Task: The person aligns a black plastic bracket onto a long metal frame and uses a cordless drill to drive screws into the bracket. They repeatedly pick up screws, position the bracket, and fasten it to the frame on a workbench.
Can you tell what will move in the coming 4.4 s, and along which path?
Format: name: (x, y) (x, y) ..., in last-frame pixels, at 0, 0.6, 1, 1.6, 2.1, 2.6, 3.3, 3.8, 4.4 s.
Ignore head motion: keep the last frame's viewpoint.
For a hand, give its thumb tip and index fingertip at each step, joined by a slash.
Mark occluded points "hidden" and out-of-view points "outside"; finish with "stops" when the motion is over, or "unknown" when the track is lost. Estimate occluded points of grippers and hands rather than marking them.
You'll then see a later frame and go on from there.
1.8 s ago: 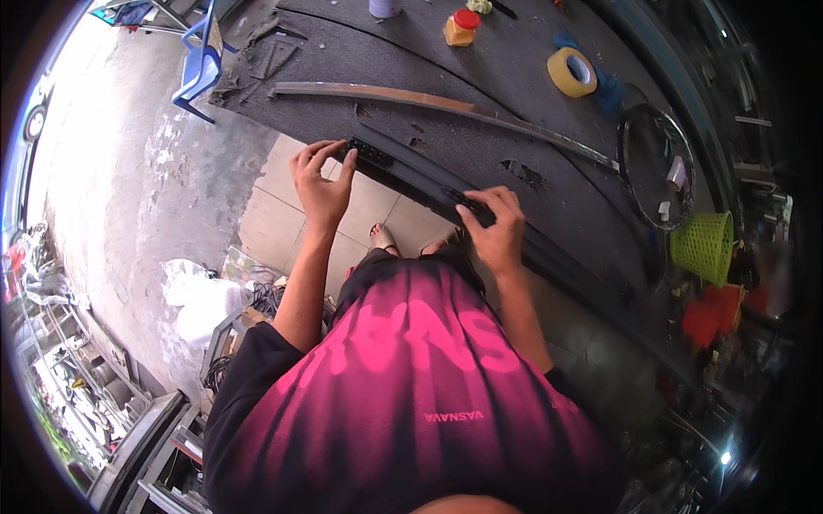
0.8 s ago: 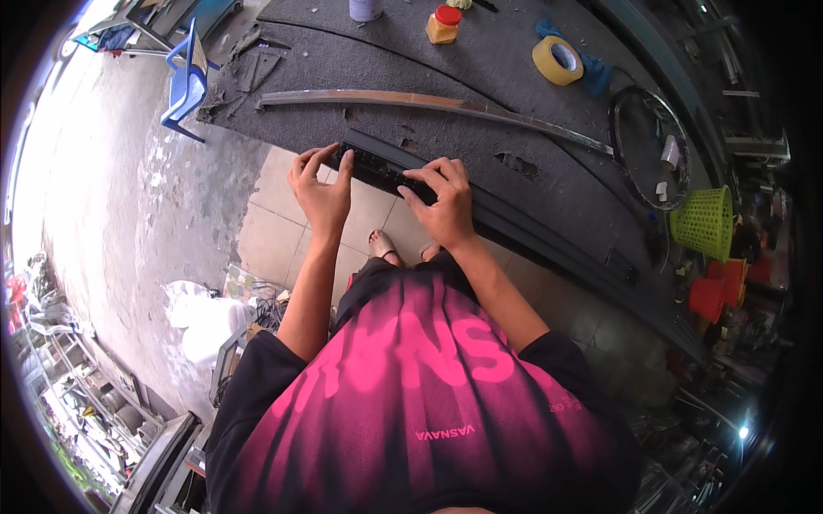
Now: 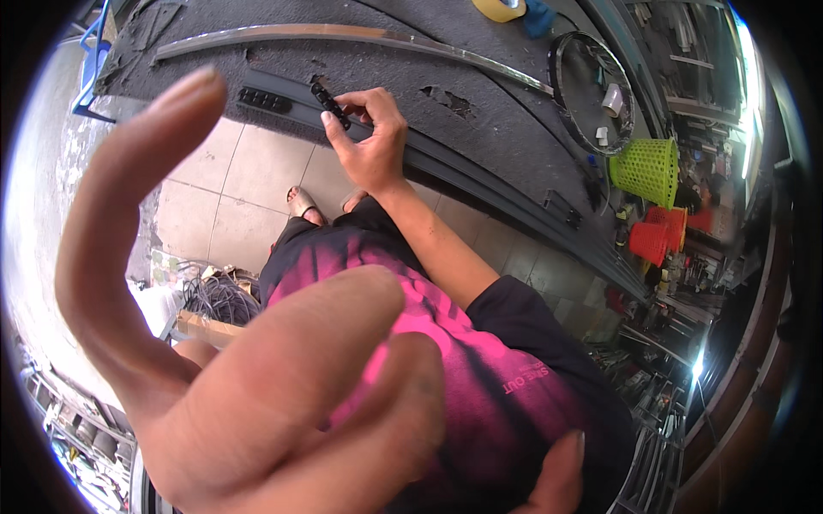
black plastic bracket: (331, 105) (326, 121) (323, 119) (321, 120) (319, 119) (320, 119) (322, 120) (329, 123) (344, 129)
left hand: (515, 418)/(548, 415) (355, 245)/(375, 228) (256, 172)/(258, 158) (242, 115)/(229, 106) (246, 110)/(231, 102) (308, 166)/(306, 130) (302, 159)/(312, 126) (295, 164)/(309, 124) (294, 165)/(309, 124)
right hand: (327, 116)/(339, 106) (325, 127)/(330, 112) (322, 127)/(329, 112) (320, 125)/(324, 112) (319, 125)/(324, 113) (324, 126)/(325, 114) (324, 126)/(326, 114) (334, 132)/(339, 123) (350, 136)/(354, 125)

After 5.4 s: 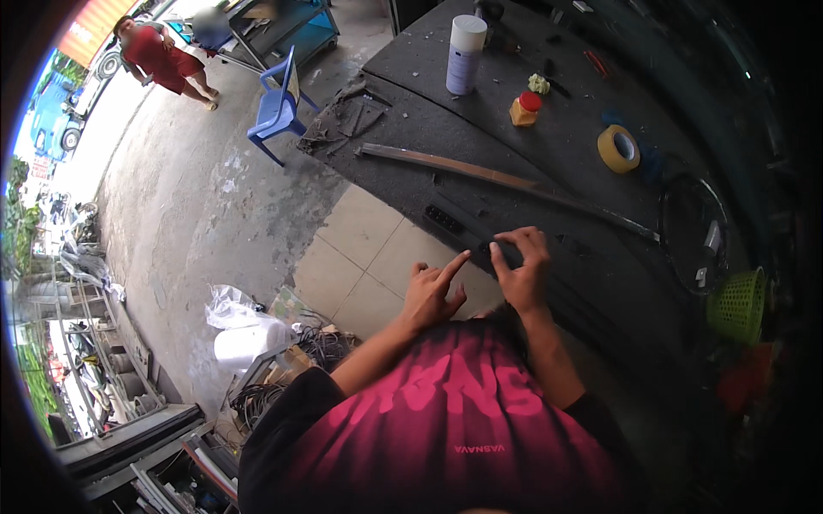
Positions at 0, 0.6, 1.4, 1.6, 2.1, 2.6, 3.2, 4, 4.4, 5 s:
black plastic bracket: (445, 220) (443, 219) (515, 238) (512, 246) (501, 243) (500, 243) (499, 242) (498, 244) (499, 245) (506, 247)
left hand: (461, 288)/(468, 250) (432, 291)/(431, 270) (432, 312)/(426, 297) (430, 317)/(423, 303) (413, 318)/(408, 312) (391, 341)/(387, 338) (391, 334)/(387, 331) (389, 333)/(389, 332) (384, 330)/(382, 329) (398, 318)/(397, 303)
right hand: (497, 248)/(502, 240) (451, 225)/(454, 216) (507, 239)/(514, 231) (509, 250)/(516, 243) (497, 247)/(504, 241) (498, 245)/(504, 238) (503, 238)/(509, 234) (510, 248)/(516, 246) (513, 248)/(522, 242) (465, 331)/(450, 278)

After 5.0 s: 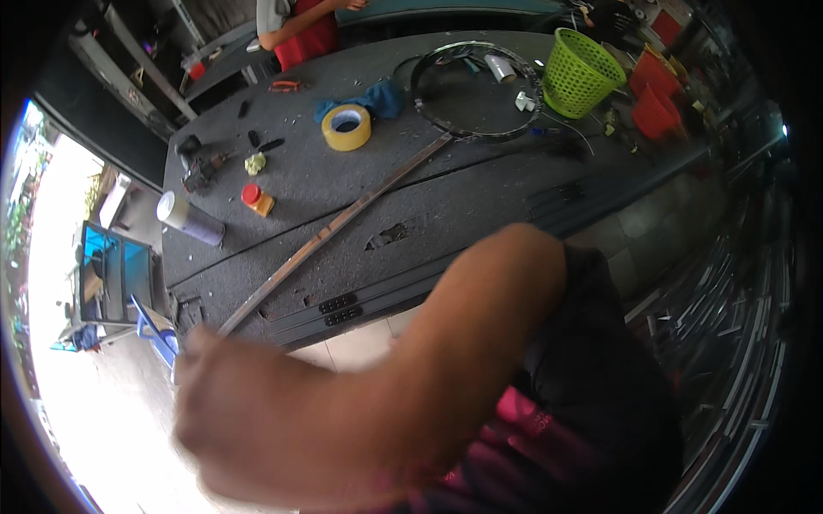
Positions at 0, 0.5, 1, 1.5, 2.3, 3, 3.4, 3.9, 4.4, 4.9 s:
left hand: (381, 391)/(372, 382) (393, 364)/(385, 359) (428, 339)/(420, 339) (450, 329)/(449, 335) (655, 284)/(649, 271) (536, 165)/(521, 157) (688, 232)/(687, 231) (686, 163)/(683, 157) (655, 125)/(654, 121) (655, 126)/(653, 123)
right hand: (274, 447)/(241, 428) (539, 456)/(487, 467) (682, 336)/(680, 333) (575, 302)/(557, 292) (648, 282)/(641, 272) (611, 270)/(601, 266) (625, 274)/(619, 275) (658, 263)/(653, 263) (678, 210)/(673, 212) (692, 205)/(689, 205)

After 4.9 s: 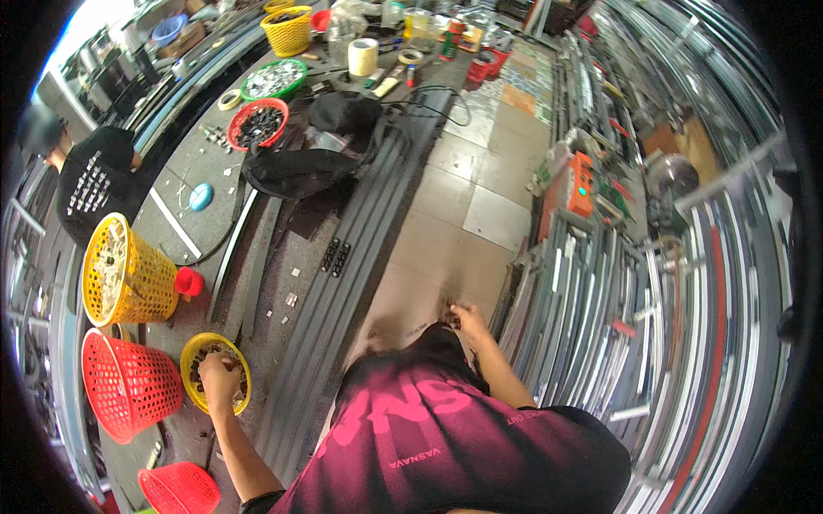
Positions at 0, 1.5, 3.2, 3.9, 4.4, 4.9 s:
handful of small screws: (221, 364) (312, 394) hidden hidden hidden hidden
left hand: (230, 367)/(226, 359) (300, 410)/(281, 406) (415, 509)/(422, 504) outside unknown
right hand: (452, 304)/(448, 304) (344, 145)/(339, 151) outside/(197, 508) outside unknown

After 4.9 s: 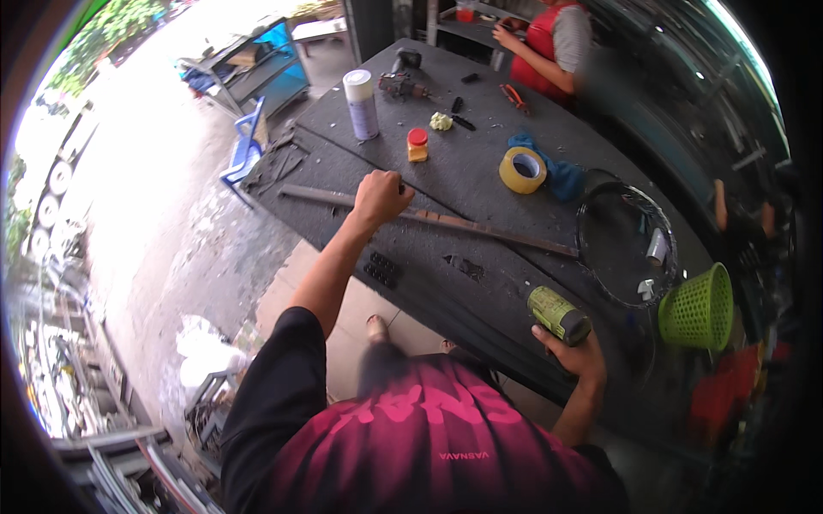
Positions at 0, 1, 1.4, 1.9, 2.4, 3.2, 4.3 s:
black plastic bracket: (386, 263) (386, 263) (387, 265) (389, 266) (390, 268) (392, 273) (395, 281)
green cordless drill: (557, 314) (484, 308) (414, 289) (403, 309) (476, 347) (454, 351) (422, 310)
handful of small screws: (399, 190) (377, 183) stops
small metal screw: hidden (360, 194) (336, 207) (339, 213) (427, 242) (405, 279) (392, 262)
left hand: (407, 191)/(394, 192) (349, 190)/(361, 193) (322, 203)/(339, 202) (326, 210)/(342, 213) (388, 271)/(395, 261) (389, 274)/(394, 267) (390, 280)/(394, 273)
right hand: (532, 330)/(540, 323) (452, 327)/(458, 313) (392, 300)/(392, 287) (379, 313)/(392, 300) (442, 353)/(448, 343) (429, 368)/(437, 354) (425, 330)/(437, 305)

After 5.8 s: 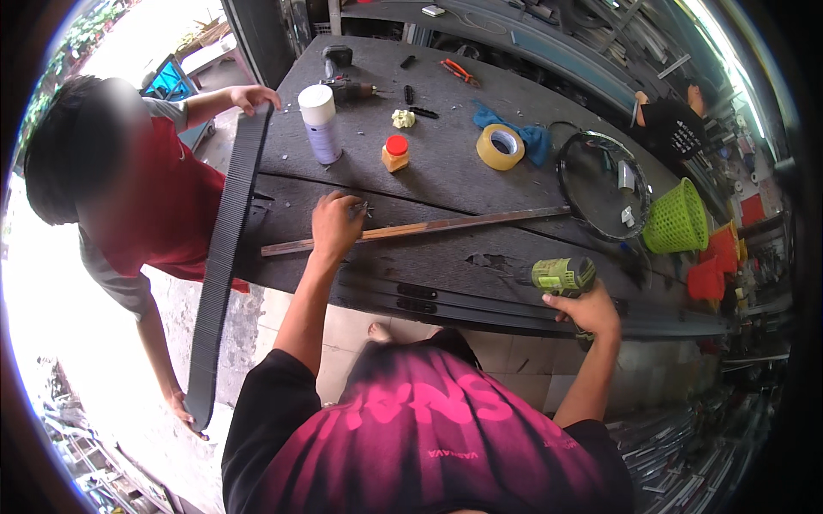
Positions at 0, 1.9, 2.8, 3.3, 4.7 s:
green cordless drill: (561, 275) (463, 285) (496, 334) (526, 353) (490, 358)
small metal screw: (359, 207) (343, 304) (382, 301) (432, 308) (434, 302)
left hand: (362, 213)/(359, 201) (328, 314)/(339, 300) (363, 300)/(379, 292) (408, 317)/(401, 312) (413, 314)/(410, 313)
right hand: (546, 299)/(552, 283) (466, 309)/(455, 303) (480, 359)/(482, 333) (509, 373)/(509, 366) (491, 379)/(502, 353)

